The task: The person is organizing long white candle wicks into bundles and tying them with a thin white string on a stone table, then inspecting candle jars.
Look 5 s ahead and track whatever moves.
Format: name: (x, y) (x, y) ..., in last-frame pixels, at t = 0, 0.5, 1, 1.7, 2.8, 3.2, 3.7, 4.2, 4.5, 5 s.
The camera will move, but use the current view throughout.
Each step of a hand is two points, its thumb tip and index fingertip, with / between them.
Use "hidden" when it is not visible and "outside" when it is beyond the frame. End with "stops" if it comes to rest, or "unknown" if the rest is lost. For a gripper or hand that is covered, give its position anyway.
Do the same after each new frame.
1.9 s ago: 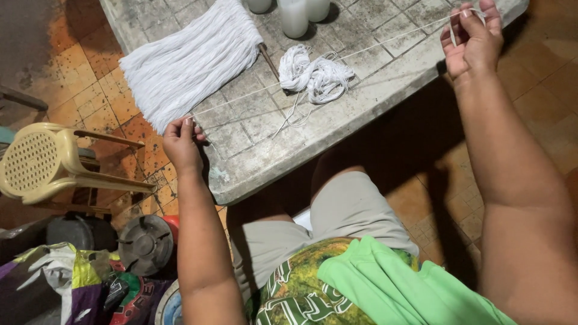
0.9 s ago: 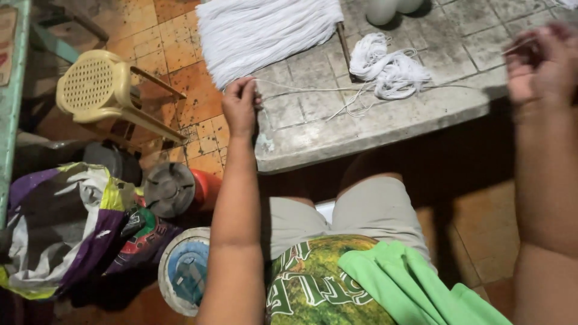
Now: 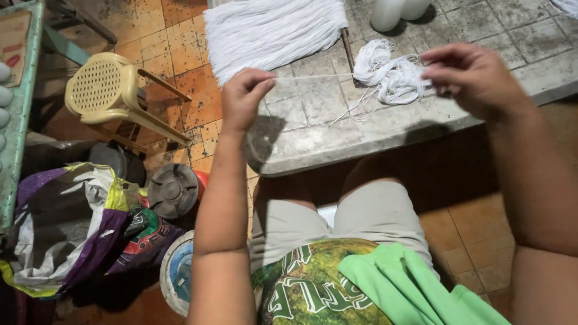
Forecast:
thin white string: (325, 76) (279, 113) (301, 116) (297, 116) hidden hidden (316, 113) (314, 121) (322, 124) (298, 93)
small skein of white wick string: (388, 72) (388, 72) (375, 69) (407, 38) (356, 54) (407, 56) (394, 82) (400, 99) stops
left hand: (276, 81)/(277, 80) (266, 112)/(265, 109) (312, 73)/(314, 71) (299, 62)/(299, 64) outside (291, 15)/outside (313, 111)/(315, 114) (313, 119)/(314, 118) (320, 124)/(321, 126) (282, 94)/(285, 100)
right hand: (424, 79)/(419, 62) (393, 88)/(388, 61) (361, 61)/(383, 76) (410, 33)/(411, 9) (335, 45)/(336, 31) (391, 18)/(389, 34) (400, 71)/(399, 49) (347, 136)/(348, 130) (340, 126)/(343, 121) (348, 79)/(344, 80)

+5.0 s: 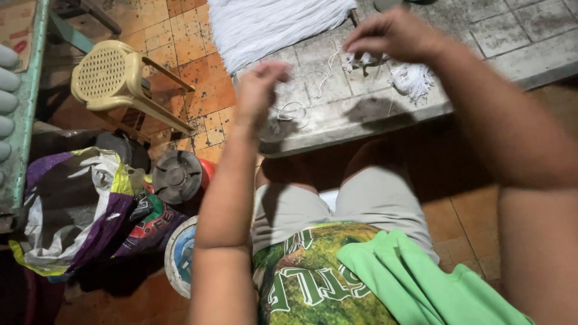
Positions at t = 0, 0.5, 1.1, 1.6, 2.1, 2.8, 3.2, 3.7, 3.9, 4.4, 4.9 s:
thin white string: (303, 65) (252, 40) outside (267, 21) (255, 22) (257, 24) (276, 42) outside outside outside outside
small skein of white wick string: (402, 70) (402, 70) (402, 70) (402, 70) (402, 70) (393, 40) (329, 39) (328, 68) stops
left hand: (286, 65)/(289, 72) (221, 57)/(226, 56) (177, 6)/(186, 4) outside/(175, 16) outside outside outside outside outside outside outside
right hand: (353, 51)/(348, 52) outside outside (391, 44)/(389, 47) (370, 95)/(367, 88) (394, 25)/(393, 20) (360, 20)/(348, 2) outside outside outside outside

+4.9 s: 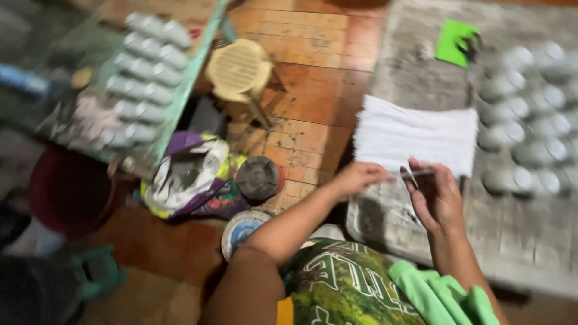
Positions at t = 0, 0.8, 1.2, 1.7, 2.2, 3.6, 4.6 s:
thin white string: (408, 175) (365, 191) (298, 154) (208, 103) (188, 106) outside outside
left hand: (390, 174)/(392, 174) (364, 176)/(364, 176) (296, 144)/(297, 146) (204, 116)/(208, 116) (180, 98)/(186, 99) (162, 73)/(159, 63) (157, 49)/(162, 43)
right hand: (440, 169)/(433, 169) (366, 205)/(364, 198) (296, 146)/(301, 125) (203, 97)/(203, 97) (185, 100)/(185, 104) outside outside

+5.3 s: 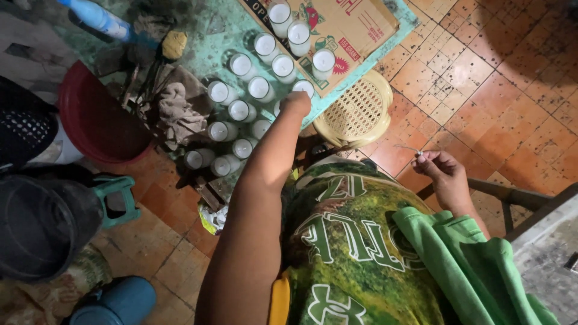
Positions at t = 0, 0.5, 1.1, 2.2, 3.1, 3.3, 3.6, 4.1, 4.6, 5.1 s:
thin white string: (418, 153) (420, 155) (422, 153) outside outside outside outside outside outside outside
left hand: (303, 100)/(300, 100) (305, 103)/(299, 103) (326, 97)/(332, 92) outside outside outside outside outside outside outside
right hand: (419, 154)/(420, 154) (420, 155)/(420, 155) (427, 155)/(423, 151) outside outside outside outside outside outside outside

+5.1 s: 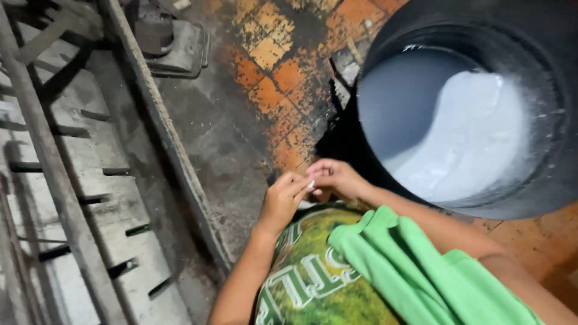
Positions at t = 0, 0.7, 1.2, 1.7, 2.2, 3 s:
thin white string: (311, 184) (197, 5) outside outside outside outside
left hand: (311, 188)/(314, 179) outside outside outside outside outside
right hand: (310, 184)/(308, 173) (239, 40)/(245, 27) outside outside (222, 54)/(221, 63) outside

